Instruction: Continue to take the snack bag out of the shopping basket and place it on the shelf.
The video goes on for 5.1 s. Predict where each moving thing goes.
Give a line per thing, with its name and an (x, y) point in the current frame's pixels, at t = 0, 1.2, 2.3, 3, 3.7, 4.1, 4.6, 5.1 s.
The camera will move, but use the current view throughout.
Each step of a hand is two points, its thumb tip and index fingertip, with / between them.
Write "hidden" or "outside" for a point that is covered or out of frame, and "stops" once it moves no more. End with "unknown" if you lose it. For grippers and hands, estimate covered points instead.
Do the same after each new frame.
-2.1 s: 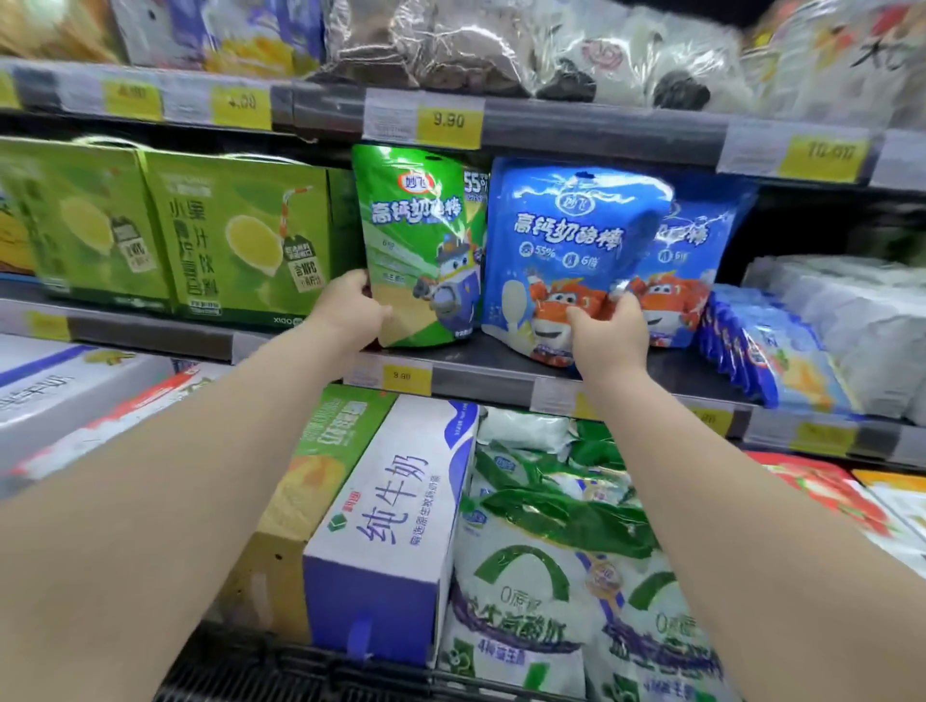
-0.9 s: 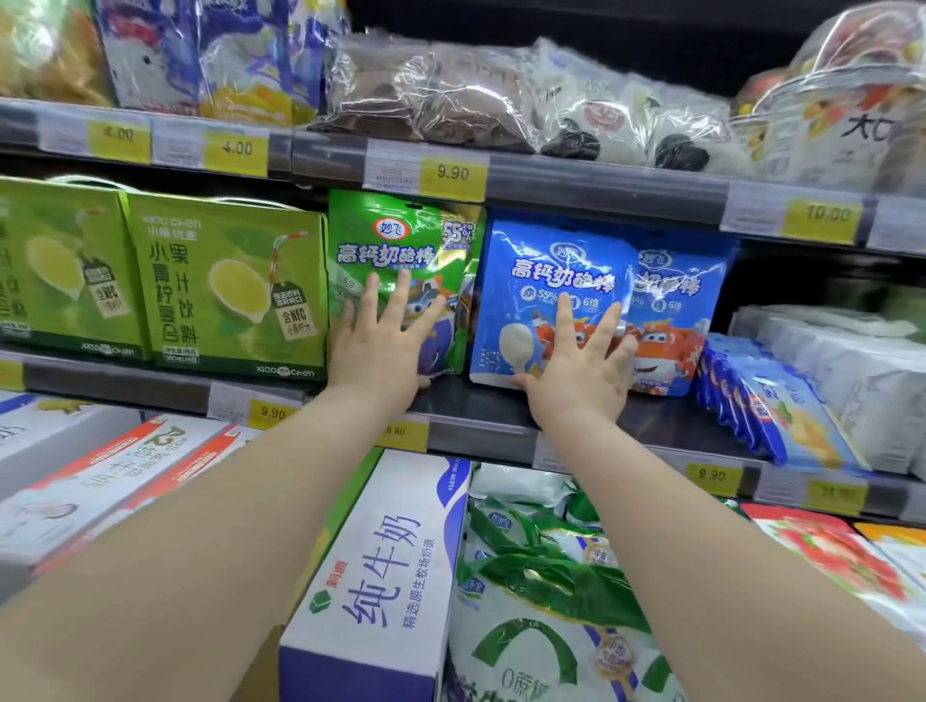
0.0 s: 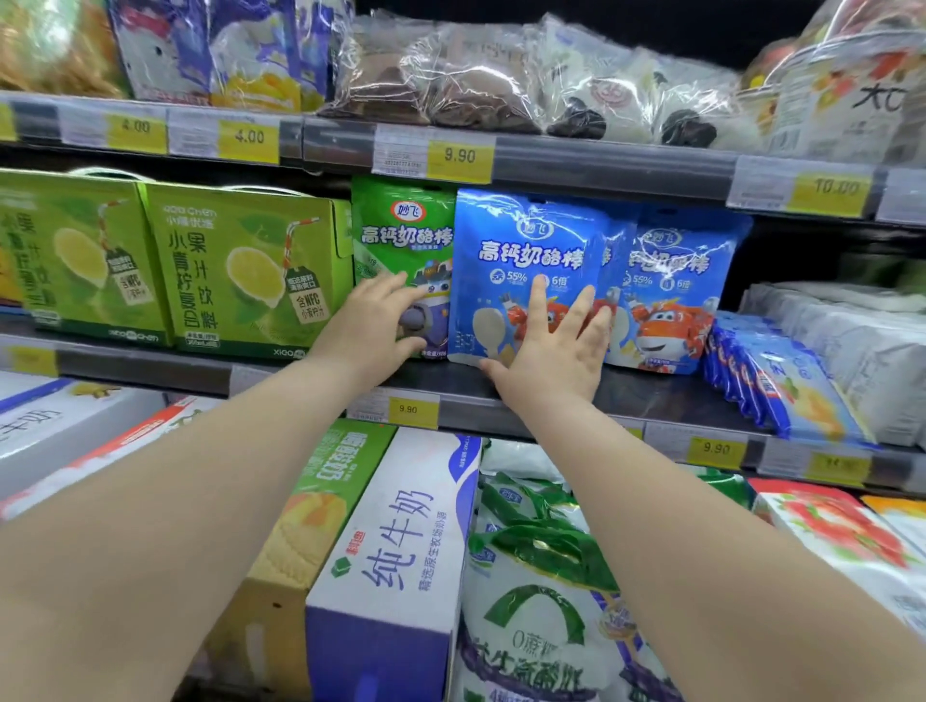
blue cheese stick pouch: (527, 281) (518, 306) stops
left hand: (424, 338)/(422, 280) (198, 410)/(224, 405) unknown
right hand: (481, 352)/(543, 276) (469, 516)/(474, 472) unknown

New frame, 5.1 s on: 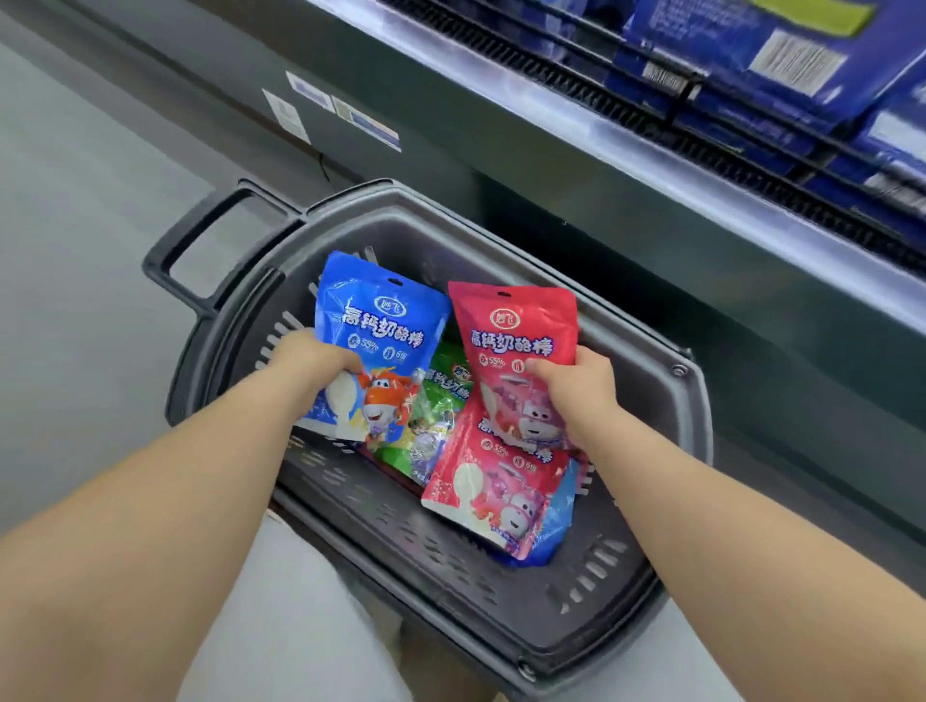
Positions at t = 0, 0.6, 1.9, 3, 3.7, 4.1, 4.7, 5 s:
blue cheese stick pouch: (370, 349) (321, 228) hidden hidden hidden hidden hidden hidden
pink cheese stick pouch: (517, 362) (837, 240) hidden hidden hidden hidden hidden hidden
left hand: (363, 370)/(351, 353) (284, 236)/(271, 194) unknown
right hand: (519, 362)/(527, 357) (821, 263)/(833, 251) unknown

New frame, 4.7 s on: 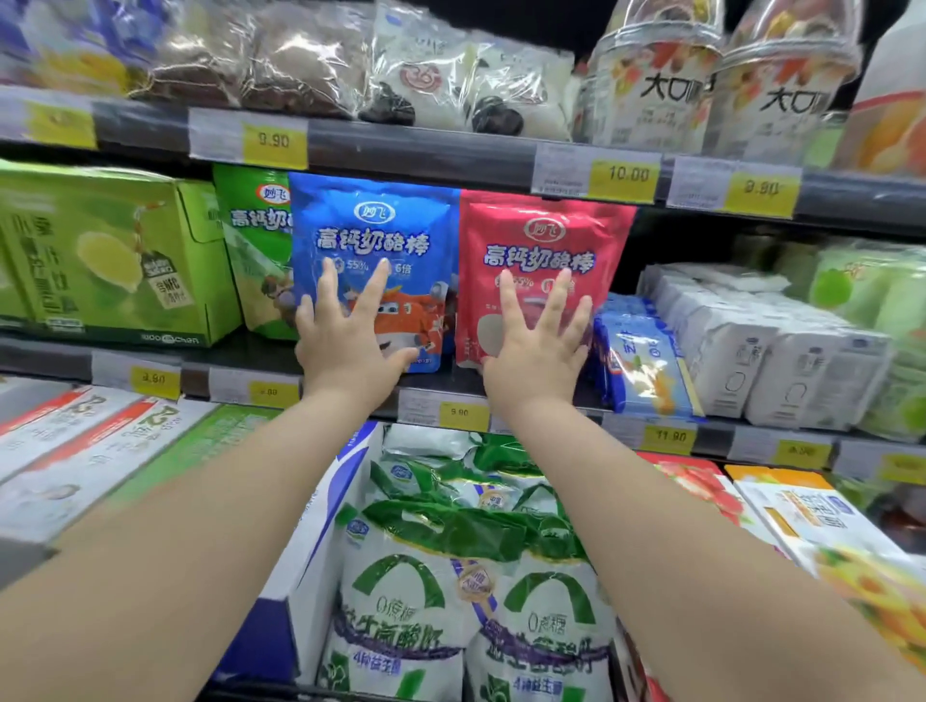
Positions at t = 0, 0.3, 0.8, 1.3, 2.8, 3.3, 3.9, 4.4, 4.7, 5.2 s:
blue cheese stick pouch: (375, 271) (372, 273) (415, 278) (552, 284) (524, 307) stops
pink cheese stick pouch: (538, 281) (545, 273) (542, 262) hidden hidden hidden hidden hidden hidden hidden
left hand: (414, 345)/(380, 261) (403, 344)/(377, 266) (445, 354)/(425, 275) (460, 336)/(465, 281) (101, 346)/(111, 308) unknown
right hand: (494, 352)/(507, 267) (501, 336)/(523, 264) (496, 324)/(526, 270) (493, 350)/(521, 279) (272, 382)/(317, 328) unknown

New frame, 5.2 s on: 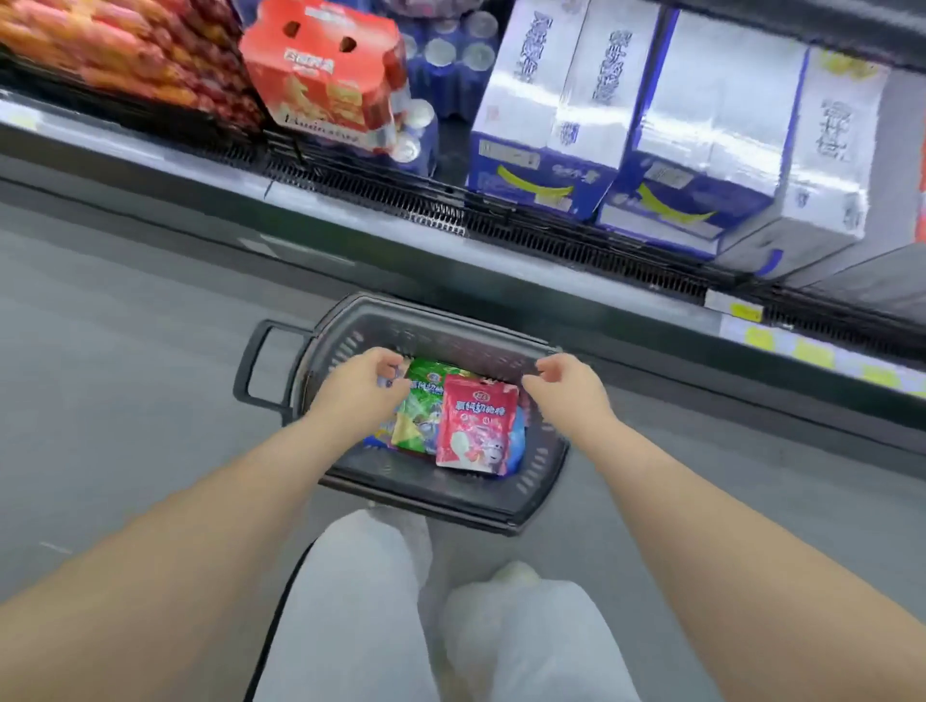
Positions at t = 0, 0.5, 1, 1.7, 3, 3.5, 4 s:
green cheese stick pouch: (421, 405) (421, 405) (419, 409) (413, 402) outside outside outside
pink cheese stick pouch: (476, 426) (474, 428) (473, 421) (487, 405) outside outside outside
left hand: (406, 378)/(402, 361) (418, 397)/(411, 382) (421, 399)/(398, 382) (410, 411)/(402, 408) outside outside outside
right hand: (524, 376)/(534, 365) (481, 423)/(493, 424) (466, 421)/(484, 412) (483, 409)/(488, 399) outside outside outside

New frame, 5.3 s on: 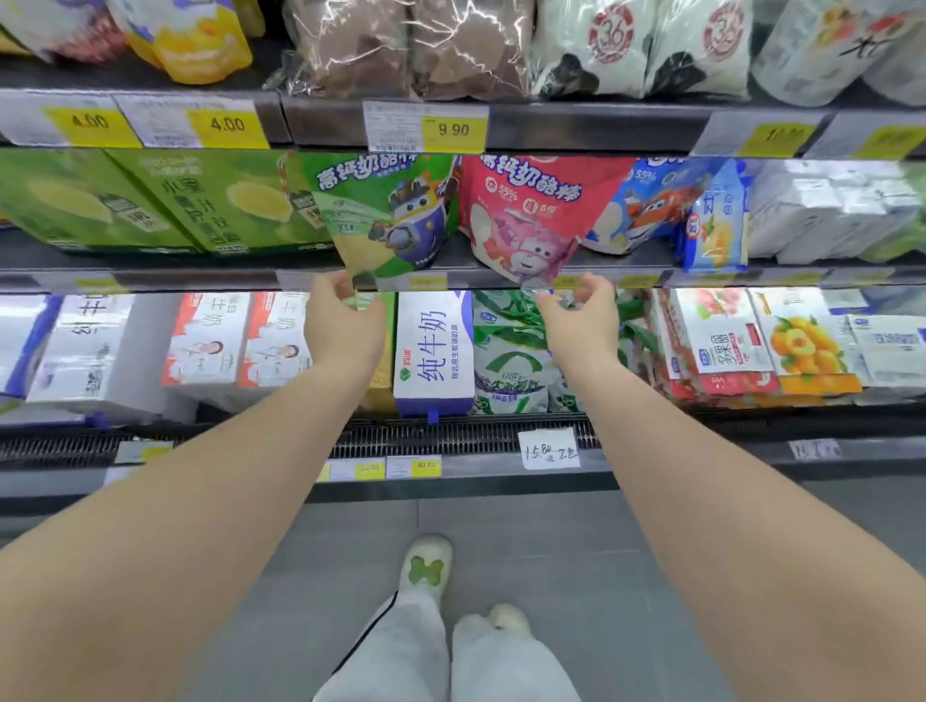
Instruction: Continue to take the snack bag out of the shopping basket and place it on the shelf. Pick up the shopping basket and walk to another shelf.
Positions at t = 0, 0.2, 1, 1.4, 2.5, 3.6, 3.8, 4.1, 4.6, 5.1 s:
green cheese stick pouch: (385, 211) (385, 211) (385, 211) (387, 209) (397, 155) (412, 188) stops
pink cheese stick pouch: (538, 214) (538, 214) (540, 169) (545, 176) (546, 157) (542, 182) stops
left hand: (378, 294)/(351, 274) (406, 324)/(383, 298) (434, 317)/(417, 293) (450, 269)/(399, 225) (445, 231)/(435, 170) (401, 381)/(389, 369) (352, 412)/(341, 398) (137, 523)/(122, 506) outside outside
right hand: (539, 285)/(576, 274) (523, 304)/(550, 285) (486, 235)/(570, 188) (492, 245)/(569, 196) (486, 240)/(549, 195) (431, 376)/(433, 359) (398, 408)/(399, 386) (229, 490)/(234, 467) outside outside

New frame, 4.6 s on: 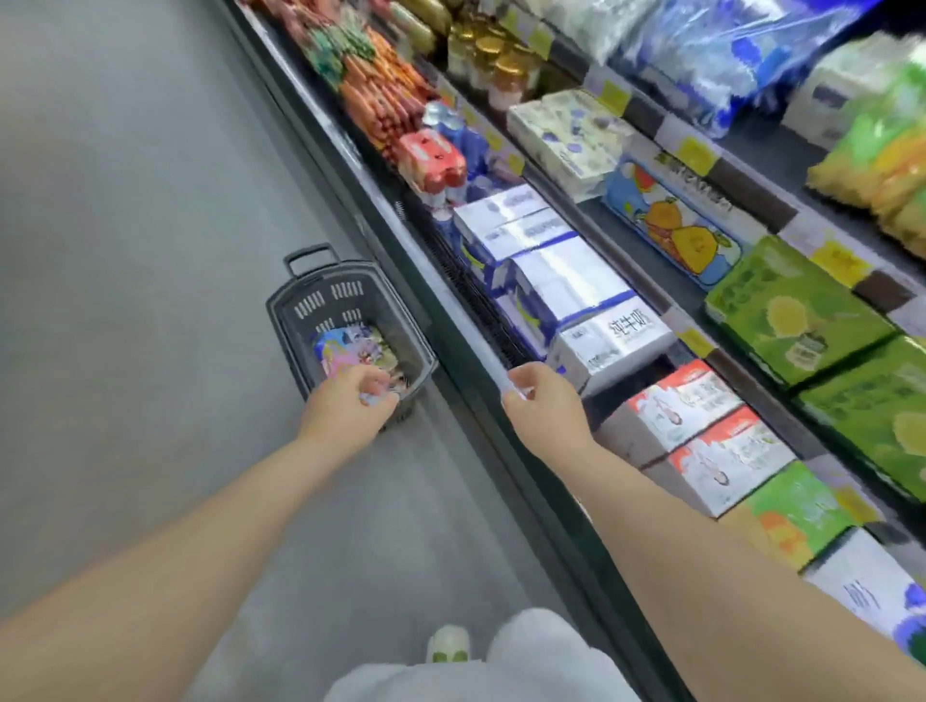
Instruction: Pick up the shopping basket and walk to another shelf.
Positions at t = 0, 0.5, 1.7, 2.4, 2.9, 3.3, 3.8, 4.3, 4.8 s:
black shopping basket: (352, 342) (352, 342) (338, 313) (274, 279) (343, 406) outside outside outside hidden
left hand: (395, 395)/(394, 384) (282, 286)/(276, 283) (278, 334)/(261, 350) (192, 264)/(172, 266) (291, 324)/(281, 320) (439, 547)/(426, 523) outside outside unknown
right hand: (506, 388)/(507, 373) (387, 260)/(391, 260) (398, 302)/(410, 299) (357, 298)/(365, 299) (408, 494)/(408, 520) outside outside unknown

